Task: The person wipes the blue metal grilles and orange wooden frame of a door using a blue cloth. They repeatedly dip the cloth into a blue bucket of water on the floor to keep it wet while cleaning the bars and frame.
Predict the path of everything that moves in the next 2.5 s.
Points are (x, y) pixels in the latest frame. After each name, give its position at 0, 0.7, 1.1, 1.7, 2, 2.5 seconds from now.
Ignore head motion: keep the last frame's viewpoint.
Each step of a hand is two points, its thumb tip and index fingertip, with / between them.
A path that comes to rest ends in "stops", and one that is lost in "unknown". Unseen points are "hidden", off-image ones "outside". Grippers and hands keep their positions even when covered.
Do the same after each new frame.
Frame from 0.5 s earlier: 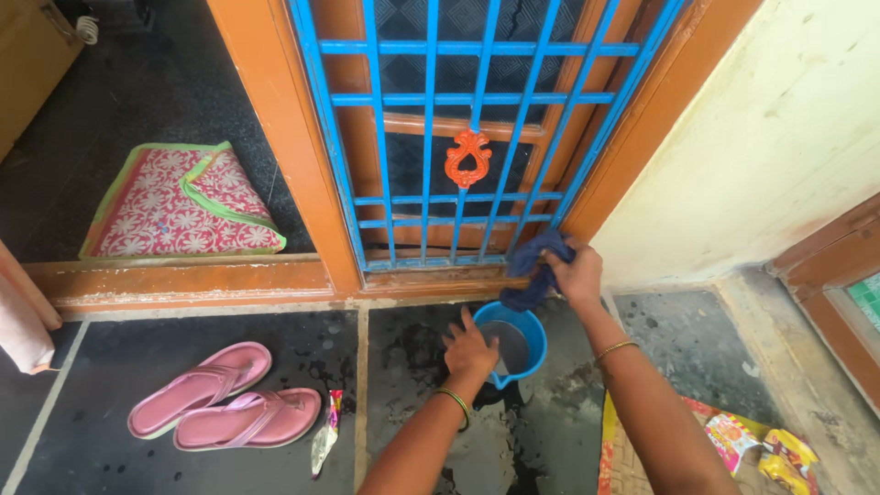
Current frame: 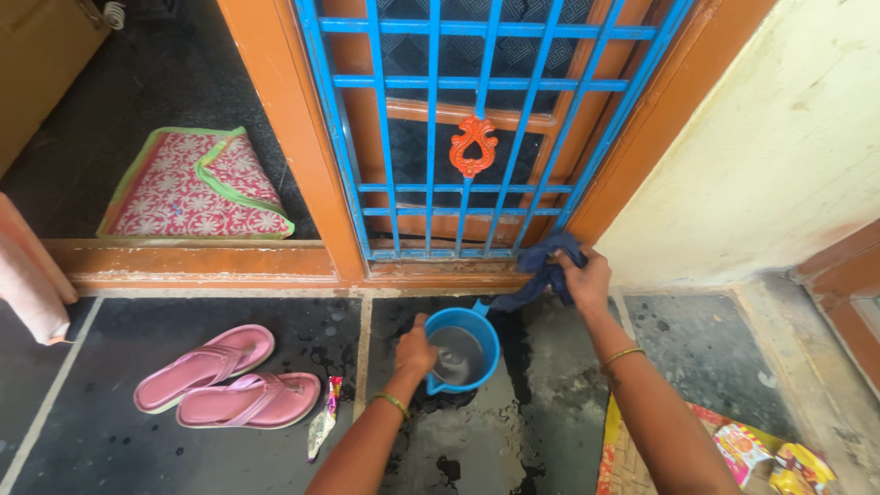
dark blue cloth: (545, 267) (511, 248) (509, 250) (491, 252) (485, 258) (478, 259)
small blue plastic bucket with spout: (459, 351) (434, 369) stops
left hand: (434, 347)/(426, 320) (388, 134)/(365, 89) (435, 152)/(395, 74) (433, 123)/(398, 74) stops
right hand: (558, 250)/(569, 250) (514, 242)/(530, 234) (510, 249)/(527, 240) (488, 254)/(501, 240) (483, 251)/(497, 240) (481, 249)/(496, 238)

